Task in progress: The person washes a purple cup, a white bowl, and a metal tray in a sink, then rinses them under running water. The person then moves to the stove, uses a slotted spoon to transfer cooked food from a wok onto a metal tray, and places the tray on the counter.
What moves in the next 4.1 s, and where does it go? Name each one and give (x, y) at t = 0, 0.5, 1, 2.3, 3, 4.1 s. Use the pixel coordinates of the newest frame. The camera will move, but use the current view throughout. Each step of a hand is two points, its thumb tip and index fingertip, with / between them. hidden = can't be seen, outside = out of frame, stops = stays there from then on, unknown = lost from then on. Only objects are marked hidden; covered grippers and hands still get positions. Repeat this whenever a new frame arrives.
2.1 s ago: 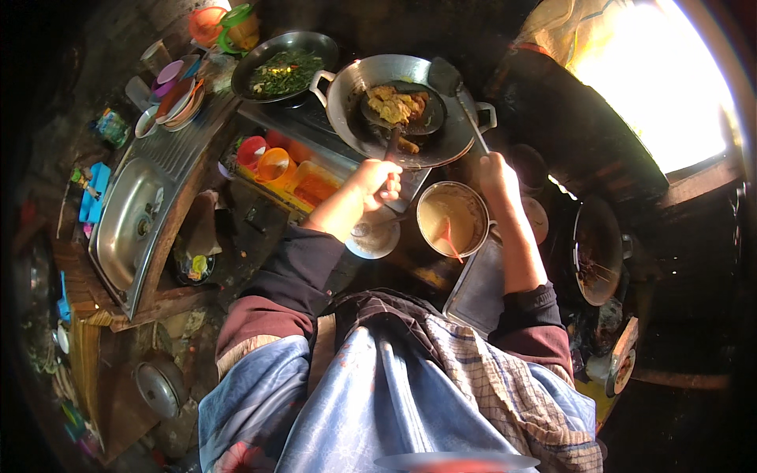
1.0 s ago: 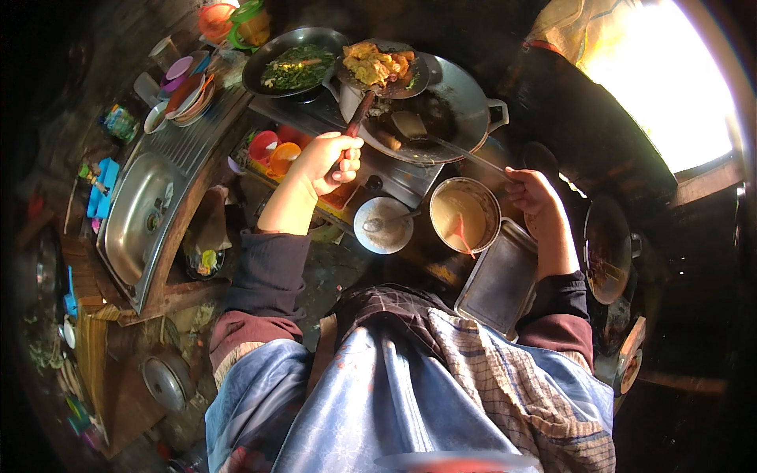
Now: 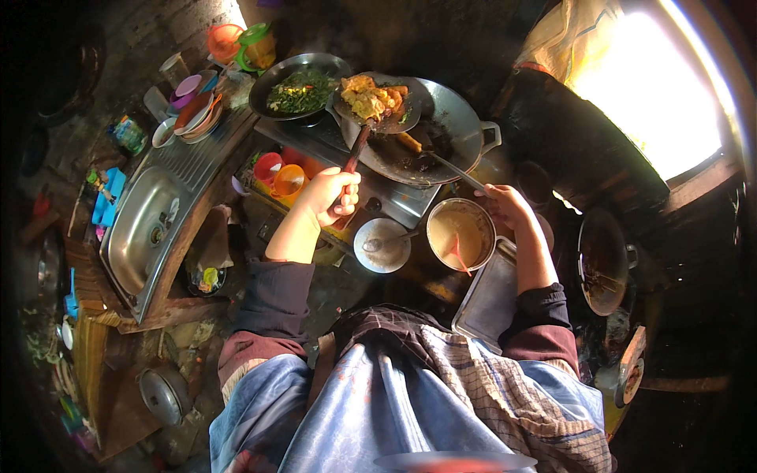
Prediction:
large skimmer with wooden handle: (378, 105) (393, 130) (383, 121) (418, 125) (424, 116) (414, 123)
metal spatula: (408, 142) (453, 117) (411, 163) (462, 119) (547, 203) outside
pile of golden fritters: (374, 98) (387, 121) (379, 113) (412, 118) (419, 108) (413, 116)
left hand: (358, 176)/(351, 179) (373, 196)/(370, 198) (365, 194)/(364, 195) (378, 218)/(384, 213) (388, 213)/(393, 208) (375, 223)/(375, 217)
right hand: (487, 185)/(478, 194) (505, 165)/(500, 175) (474, 185)/(464, 194) (488, 205)/(494, 194) (551, 242)/(547, 239) outside

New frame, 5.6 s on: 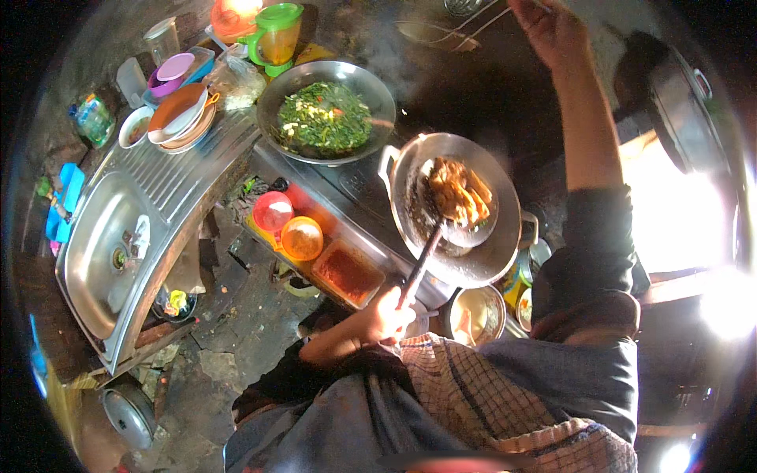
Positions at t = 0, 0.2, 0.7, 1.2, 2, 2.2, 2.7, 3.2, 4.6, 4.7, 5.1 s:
large skimmer with wooden handle: (459, 202) (466, 209) (504, 243) (543, 248) (532, 243) (533, 243) (535, 243) (532, 244) (528, 243) stops
small round mesh strainer: (440, 35) (475, 73) (515, 182) (488, 181) (428, 188) (483, 181) (431, 206) (428, 204) (505, 183) (506, 181) (427, 210)
pile of golden fritters: (458, 193) (465, 199) (505, 236) (546, 240) (536, 236) (537, 236) (539, 235) (536, 235) (532, 235) (532, 236) (527, 233)
left hand: (410, 309)/(411, 307) (419, 316)/(415, 311) (449, 340)/(448, 329) (467, 348)/(470, 336) (453, 351)/(456, 339) unknown
right hand: outside (578, 102)/(558, 101) (548, 256)/(550, 234) (513, 236)/(509, 235) (481, 260)/(475, 244) (512, 246)/(513, 233) (476, 268)/(474, 261) (484, 270)/(479, 260) (525, 250)/(527, 240) (522, 245)/(523, 242) (477, 277)/(471, 263)

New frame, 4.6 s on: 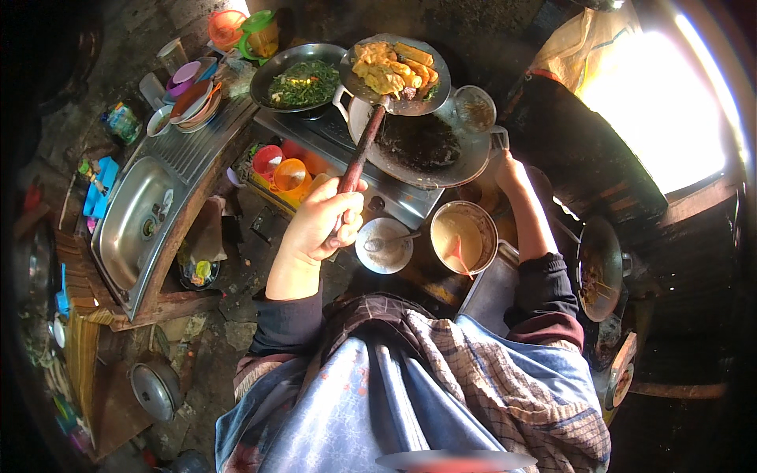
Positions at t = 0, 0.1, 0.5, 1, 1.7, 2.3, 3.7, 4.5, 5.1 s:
large skimmer with wooden handle: (395, 77) (394, 77) (392, 78) (394, 77) (392, 78) (397, 79) (387, 111) (554, 156) (539, 183)
small round mesh strainer: (474, 109) (477, 108) (401, 143) (405, 131) (396, 134) (450, 122) (407, 153) (566, 195) hidden
pile of golden fritters: (394, 69) (393, 69) (391, 70) (392, 70) (391, 71) (396, 70) (389, 104) (555, 151) (540, 178)
left hand: (355, 192)/(365, 188) (356, 192)/(366, 188) (356, 197)/(360, 189) (354, 193)/(363, 186) (356, 194)/(364, 187) (356, 193)/(366, 188) (364, 215)/(364, 208) (524, 219)/(527, 217) (522, 230)/(522, 230)
right hand: (499, 160)/(503, 153) (496, 157)/(501, 158) (447, 187)/(442, 178) (458, 175)/(453, 168) (435, 173)/(431, 171) (488, 175)/(486, 171) (440, 182)/(435, 175) (565, 216)/(562, 214) (547, 230)/(538, 228)

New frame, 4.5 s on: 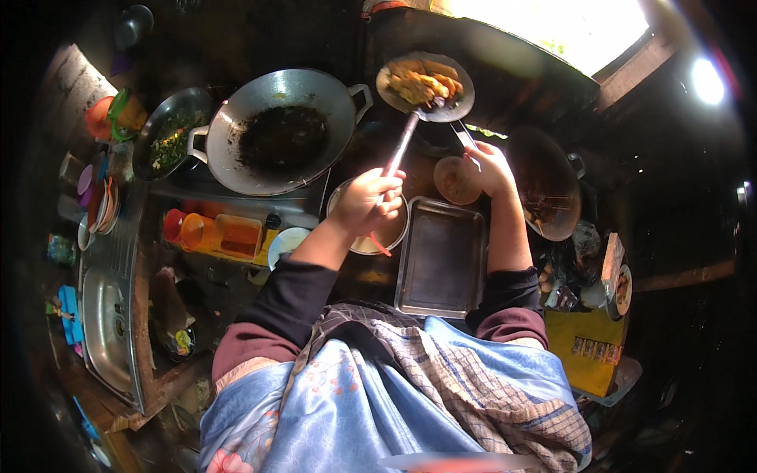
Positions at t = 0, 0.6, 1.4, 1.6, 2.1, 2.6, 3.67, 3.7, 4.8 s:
large skimmer with wooden handle: (426, 89) (435, 121) stops
pile of golden fritters: (423, 83) (433, 116) stops
rectangular metal tray: (442, 258) (442, 258) (442, 258) (442, 258) (442, 258) (442, 258) (442, 258) (442, 258) (433, 301)
left hand: (395, 182)/(401, 176) (425, 183)/(426, 183) (304, 316)/(302, 310) (275, 345)/(272, 337) (283, 373)/(274, 364) (320, 384)/(304, 377) (376, 414)/(371, 410) (375, 413)/(371, 410) (379, 411)/(379, 414)
right hand: (464, 148)/(461, 148) (462, 167)/(452, 169) (462, 322)/(462, 329) (438, 345)/(440, 349) (447, 393)/(448, 393) (475, 340)/(475, 337) (484, 323)/(485, 326) (485, 316)/(484, 321) (472, 331)/(470, 324)

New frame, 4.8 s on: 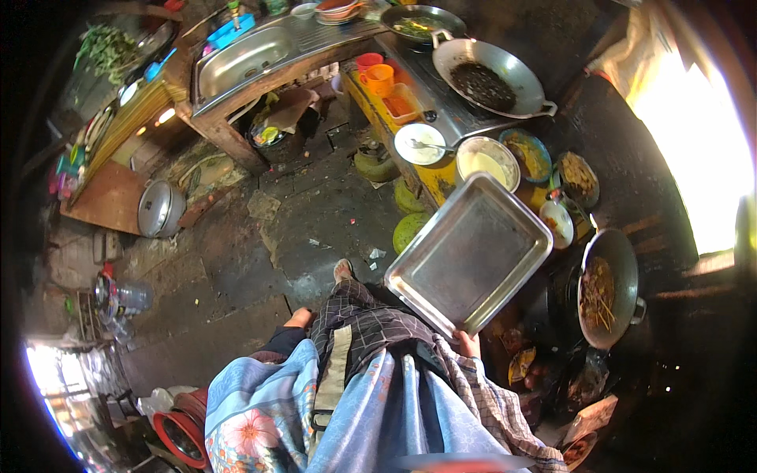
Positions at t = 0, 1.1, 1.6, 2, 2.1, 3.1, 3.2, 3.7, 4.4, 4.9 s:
rectangular metal tray: (468, 257) (475, 270) (488, 257) (488, 254) (489, 254) (275, 94) (280, 75) (309, 49) (314, 47) (319, 45)
black plastic bag: (588, 378) (588, 378) (588, 378) (588, 378) (588, 378) (588, 378) (588, 378) (588, 378) (588, 378) (613, 372)
left hand: (317, 313)/(313, 316) (403, 262)/(417, 246) (421, 235)/(428, 229) (427, 242)/(426, 245) (430, 246)/(427, 248) (266, 140)/(266, 141) (274, 112)/(274, 113) (301, 64)/(307, 67) (340, 213)/(340, 219) (336, 269)/(334, 263)
right hand: (457, 330)/(460, 325) (451, 322)/(451, 318) (466, 355)/(474, 362) (555, 396)/(557, 415) (557, 393)/(555, 410) (521, 305)/(534, 308) (512, 295)/(526, 296) (453, 400)/(467, 404) (559, 384)/(578, 403) (606, 385)/(602, 381)

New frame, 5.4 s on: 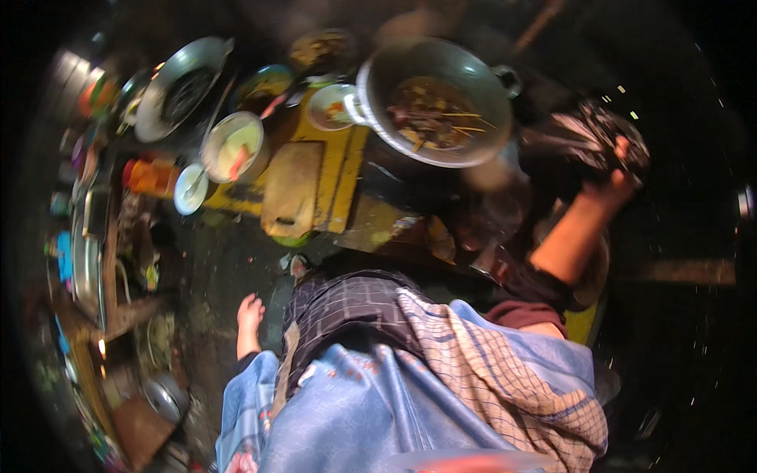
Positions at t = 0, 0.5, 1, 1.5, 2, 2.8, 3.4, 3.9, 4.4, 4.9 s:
black plastic bag: (595, 140) (331, 200) (307, 180) (283, 145) (307, 165) (313, 155) stops
clear plastic bag of food: hidden (281, 158) (250, 170) (227, 188) (241, 204) (267, 188) (280, 213) (285, 209) stops
left hand: (259, 300)/(254, 294) (260, 237)/(258, 223) (277, 192)/(270, 178) (253, 204)/(231, 184) (249, 247)/(248, 241) (255, 185)/(243, 179) (276, 188)/(278, 184) (270, 185)/(262, 180) (261, 184)/(254, 172) (259, 180)/(253, 172)
right hand: (625, 159)/(624, 147) (363, 148)/(357, 149) (342, 210)/(331, 199) (271, 194)/(272, 174) (320, 197)/(318, 191) (304, 171)/(297, 157) (306, 219)/(297, 205) (441, 251)/(443, 244) (454, 225)/(462, 222) (467, 206)/(463, 208)

